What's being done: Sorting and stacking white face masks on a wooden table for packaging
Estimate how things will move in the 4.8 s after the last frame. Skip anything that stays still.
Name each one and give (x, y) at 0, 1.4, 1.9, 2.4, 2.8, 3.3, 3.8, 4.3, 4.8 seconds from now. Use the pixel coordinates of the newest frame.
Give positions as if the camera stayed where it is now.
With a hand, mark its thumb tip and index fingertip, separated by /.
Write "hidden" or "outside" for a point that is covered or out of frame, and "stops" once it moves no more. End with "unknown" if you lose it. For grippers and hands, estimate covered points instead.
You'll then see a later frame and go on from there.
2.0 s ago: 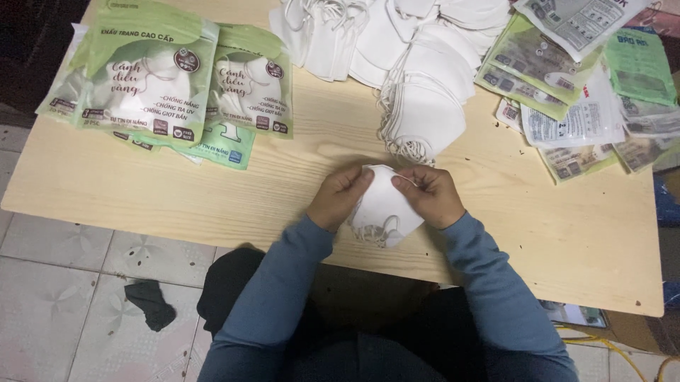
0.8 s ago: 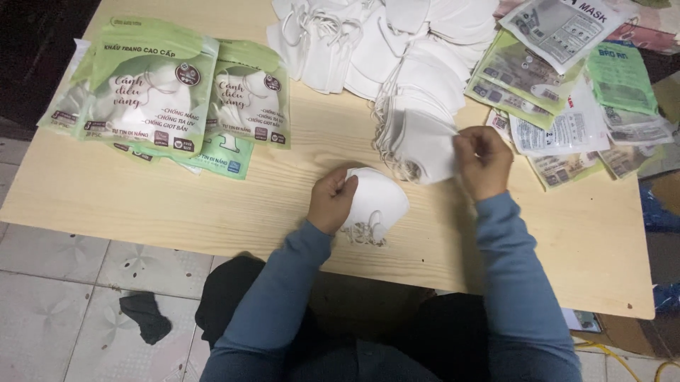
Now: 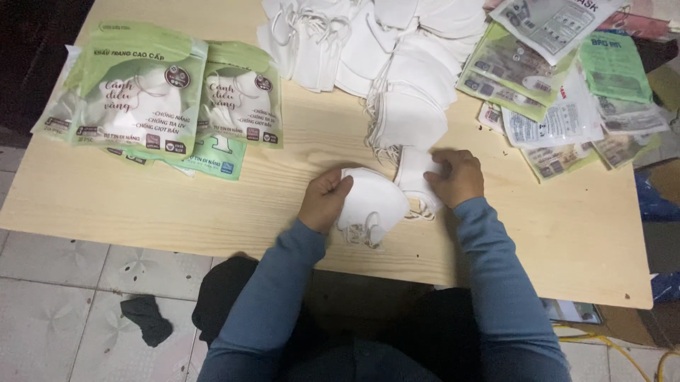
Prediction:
white folded face mask: (419, 176) (379, 204) (373, 200) (368, 200) hidden hidden hidden hidden hidden
white folded face mask: hidden (427, 166) (414, 179) (411, 194) (399, 213) (375, 203) stops
white folded face mask: (412, 119) (412, 119) (412, 119) (412, 119) (412, 119) (412, 119) (412, 119) (411, 131) (430, 167)
left hand: (352, 176)/(359, 172) (355, 176)/(362, 171) (348, 182)/(349, 154) (355, 175)/(361, 171) (346, 168)/(363, 179) (359, 179)/(354, 197) (356, 174)/(355, 194) (353, 175)/(358, 186) (353, 175)/(360, 183)
right hand: (427, 171)/(435, 157) (385, 187)/(390, 182) (413, 173)/(424, 160) (411, 193)/(410, 184) (394, 204)/(397, 196) (418, 129)/(430, 114) (418, 131)/(432, 115) (422, 131)/(433, 125) (441, 163)/(454, 150)

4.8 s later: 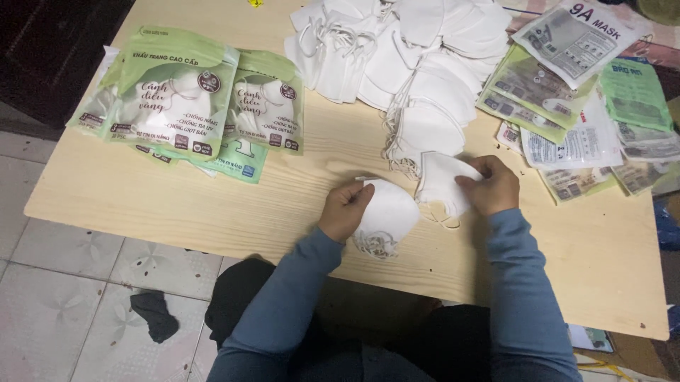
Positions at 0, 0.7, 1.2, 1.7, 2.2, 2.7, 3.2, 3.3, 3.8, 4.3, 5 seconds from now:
white folded face mask: (446, 183) (405, 207) (397, 213) (391, 210) hidden hidden hidden hidden hidden hidden hidden
white folded face mask: hidden (443, 170) (443, 170) (447, 174) (403, 203) (401, 206) (395, 209) (395, 209) (392, 209) hidden hidden
white folded face mask: hidden hidden (428, 133) (428, 133) (428, 133) (428, 133) (428, 133) (428, 133) (428, 145) (420, 199) (394, 204)
left hand: (371, 185)/(378, 193) (369, 182)/(379, 194) (365, 184)/(372, 191) (369, 180)/(378, 176) (362, 183)/(372, 192) (367, 180)/(379, 182) (368, 187)/(377, 189) (370, 185)/(380, 186) (370, 185)/(379, 185) (362, 180)/(370, 177) (368, 183)/(377, 182)
right hand: (458, 179)/(472, 166) (419, 199)/(423, 193) (440, 176)/(442, 169) (459, 171)/(470, 164) (405, 190)/(409, 183) (428, 154)/(439, 143) (434, 147)/(445, 138) (434, 147)/(445, 133) (441, 152)/(452, 138) (433, 190)/(434, 176) (407, 191)/(407, 183)

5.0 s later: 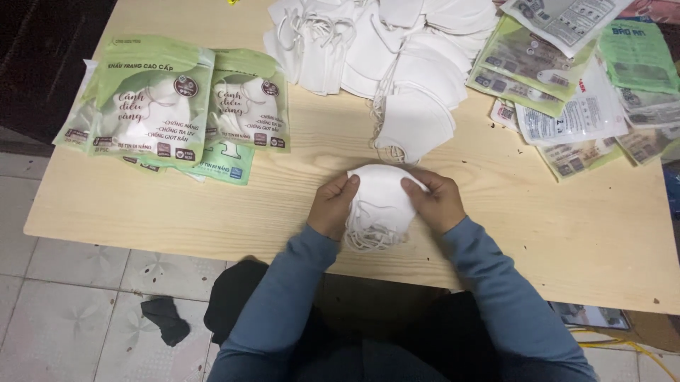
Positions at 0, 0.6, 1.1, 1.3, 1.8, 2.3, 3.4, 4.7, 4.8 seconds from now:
stack of white face masks: (379, 206) (381, 203) (333, 170) (310, 167) (313, 171) (363, 196) (378, 203) stops
white folded face mask: (381, 196) (384, 194) (336, 162) (306, 157) (304, 160) (364, 188) hidden hidden hidden
white folded face mask: (414, 126) (414, 126) (414, 126) (414, 126) (409, 129) (443, 130) (382, 195) hidden hidden
white folded face mask: hidden hidden hidden hidden hidden hidden (416, 122) (391, 193) (390, 193)
left hand: (356, 176)/(366, 174) (351, 168)/(363, 169) (305, 153)/(316, 142) (283, 153)/(295, 137) (280, 158)/(290, 146) (336, 168)/(341, 163) (352, 174)/(364, 178) (357, 174)/(366, 171) (355, 174)/(365, 171)
right hand: (397, 181)/(397, 173) (403, 174)/(399, 177) (412, 177)/(418, 168) (415, 174)/(422, 167) (420, 138)/(440, 116) (477, 128)/(485, 125) (402, 171)/(404, 168) (413, 187)/(420, 187) (412, 188)/(417, 188)

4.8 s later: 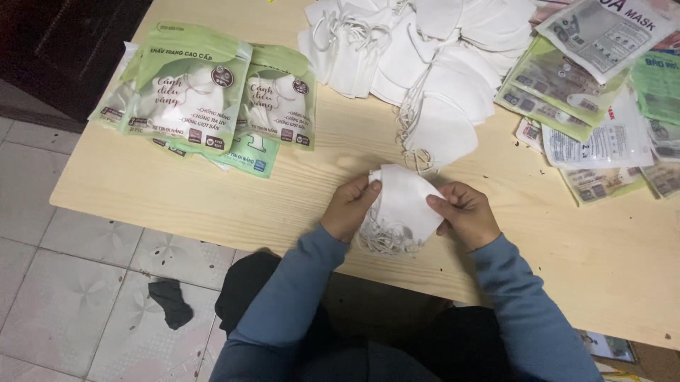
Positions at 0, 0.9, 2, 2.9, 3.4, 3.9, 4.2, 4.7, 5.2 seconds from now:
white folded face mask: (442, 133) (442, 133) (439, 168) (394, 215) (395, 212) (396, 214) (395, 214) (396, 204) (402, 209)
left hand: (377, 179)/(387, 178) (379, 181)/(388, 180) (377, 201)/(390, 198) (379, 197)/(374, 197) (378, 191)/(373, 197) (380, 193)/(373, 193) (376, 195)/(375, 187) (366, 192)/(371, 179) (378, 180)/(380, 198)
right hand: (431, 199)/(436, 199) (450, 180)/(452, 181) (466, 162)/(472, 161) unknown

